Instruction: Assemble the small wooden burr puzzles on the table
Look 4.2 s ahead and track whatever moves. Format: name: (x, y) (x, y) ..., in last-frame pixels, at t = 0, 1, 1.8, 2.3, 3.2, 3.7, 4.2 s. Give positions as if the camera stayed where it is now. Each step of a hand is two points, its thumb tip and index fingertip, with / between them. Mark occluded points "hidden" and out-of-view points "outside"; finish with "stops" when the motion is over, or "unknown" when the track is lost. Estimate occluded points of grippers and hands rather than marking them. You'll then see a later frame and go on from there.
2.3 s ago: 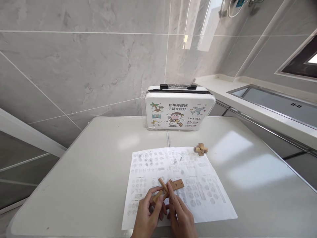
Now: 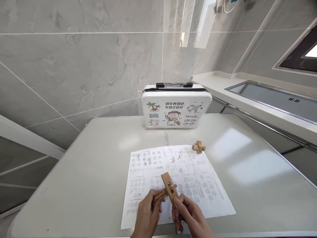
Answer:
interlocked wooden puzzle pieces: (167, 191) (167, 191) (169, 191) (188, 176) (208, 158) stops
flat wooden slat with C-shaped notch: (170, 187) (168, 190) (169, 192) (188, 178) (208, 159) stops
left hand: (162, 195)/(164, 199) (162, 195)/(164, 200) (162, 196)/(163, 202) (164, 196)/(163, 191) (163, 196)/(164, 192) (164, 196)/(165, 193) (155, 187)/(156, 193)
right hand: (175, 197)/(178, 213) (173, 200)/(176, 214) (173, 201)/(171, 215) (192, 184)/(195, 202) (207, 163)/(215, 176) (205, 166)/(213, 182) (195, 183)/(201, 198)

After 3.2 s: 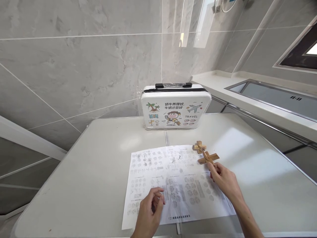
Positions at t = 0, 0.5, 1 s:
left hand: (164, 196)/(165, 192) (164, 196)/(165, 194) (156, 187)/(156, 194)
right hand: (208, 163)/(215, 176) (205, 166)/(213, 182) (196, 183)/(201, 199)

